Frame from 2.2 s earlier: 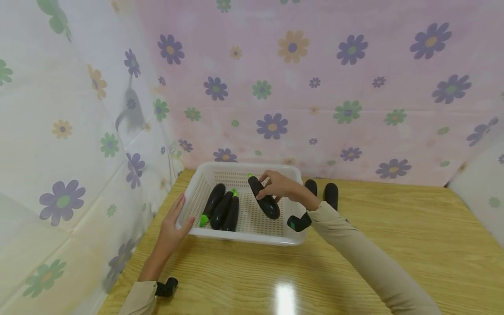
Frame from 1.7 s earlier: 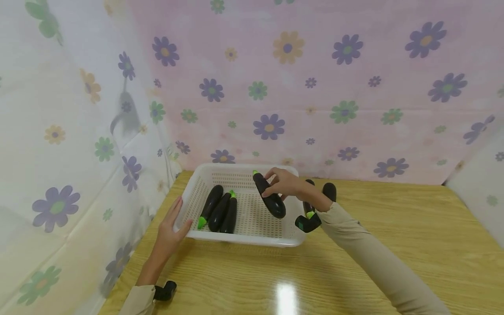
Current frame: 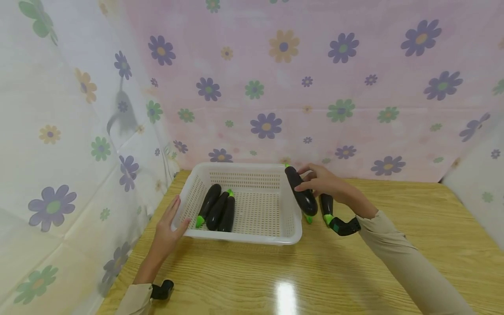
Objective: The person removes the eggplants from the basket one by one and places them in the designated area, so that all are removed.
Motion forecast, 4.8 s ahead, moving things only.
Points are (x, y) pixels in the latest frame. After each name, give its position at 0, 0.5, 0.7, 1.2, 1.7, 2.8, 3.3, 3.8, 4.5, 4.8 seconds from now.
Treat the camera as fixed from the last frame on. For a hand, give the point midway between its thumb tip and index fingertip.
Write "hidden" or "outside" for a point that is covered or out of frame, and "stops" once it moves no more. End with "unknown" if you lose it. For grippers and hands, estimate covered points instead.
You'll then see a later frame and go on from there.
dark purple eggplant: (301, 191) (308, 191) (312, 192) (322, 192) (329, 195) (344, 204) (348, 208) (350, 209) stops
right hand: (302, 181) (310, 180) (314, 181) (324, 181) (334, 183) (349, 193) (354, 199) (356, 201) (359, 200) (362, 195)

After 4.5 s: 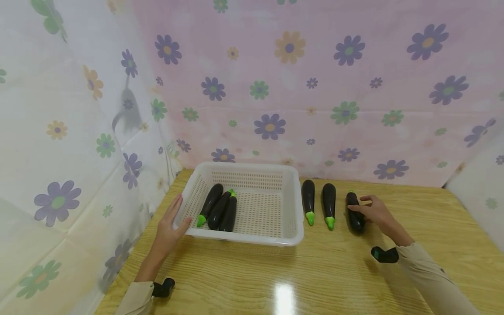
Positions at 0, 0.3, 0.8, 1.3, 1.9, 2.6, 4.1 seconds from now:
right hand: (361, 202) (365, 197) (359, 190) (340, 188) (317, 189) (295, 188) (257, 194)

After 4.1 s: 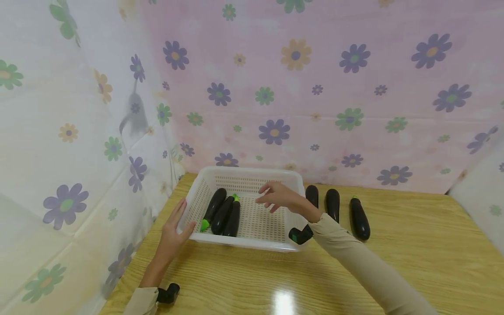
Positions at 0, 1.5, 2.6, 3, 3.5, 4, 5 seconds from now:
dark purple eggplant with bright green stem: (232, 219) (232, 222) (243, 211) (251, 204) (263, 204) (278, 205) (313, 208)
right hand: (262, 198) (237, 213) (242, 206) (249, 195) (262, 194) (277, 193) (313, 194)

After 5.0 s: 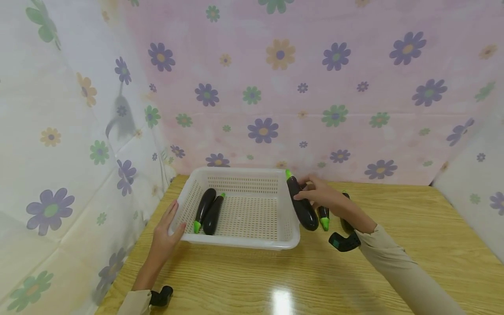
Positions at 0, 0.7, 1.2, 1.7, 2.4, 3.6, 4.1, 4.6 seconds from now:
dark purple eggplant with bright green stem: (302, 203) (317, 203) (321, 206) (327, 207) (354, 205) (370, 211) stops
right hand: (302, 190) (315, 192) (323, 194) (332, 195) (348, 198) (368, 205) (372, 205) (375, 207)

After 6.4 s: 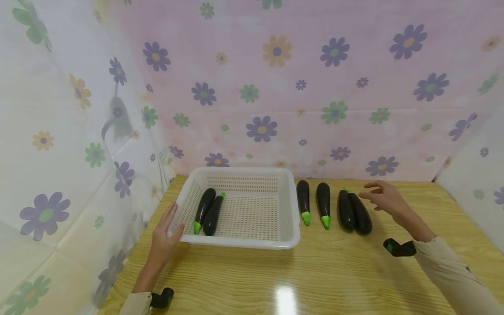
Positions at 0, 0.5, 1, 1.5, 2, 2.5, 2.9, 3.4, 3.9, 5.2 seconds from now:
right hand: (367, 189) (343, 187) (324, 186) (308, 186) (290, 188) (274, 189) (266, 191) (256, 196) (243, 197) (224, 204)

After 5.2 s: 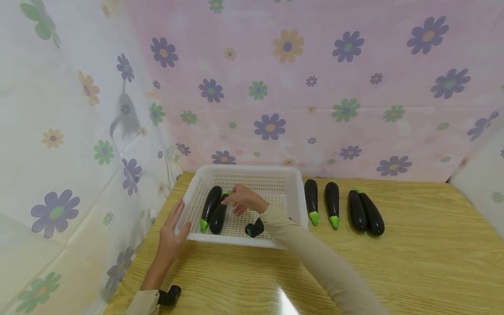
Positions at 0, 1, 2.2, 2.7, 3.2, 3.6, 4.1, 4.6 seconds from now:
dark purple eggplant with small green stem: (219, 214) (222, 213) (237, 205) (242, 203) (250, 203) (262, 202) (280, 200) (300, 199)
right hand: (231, 203) (228, 200) (237, 202) (241, 200) (249, 194) (261, 190) (280, 187) (301, 185)

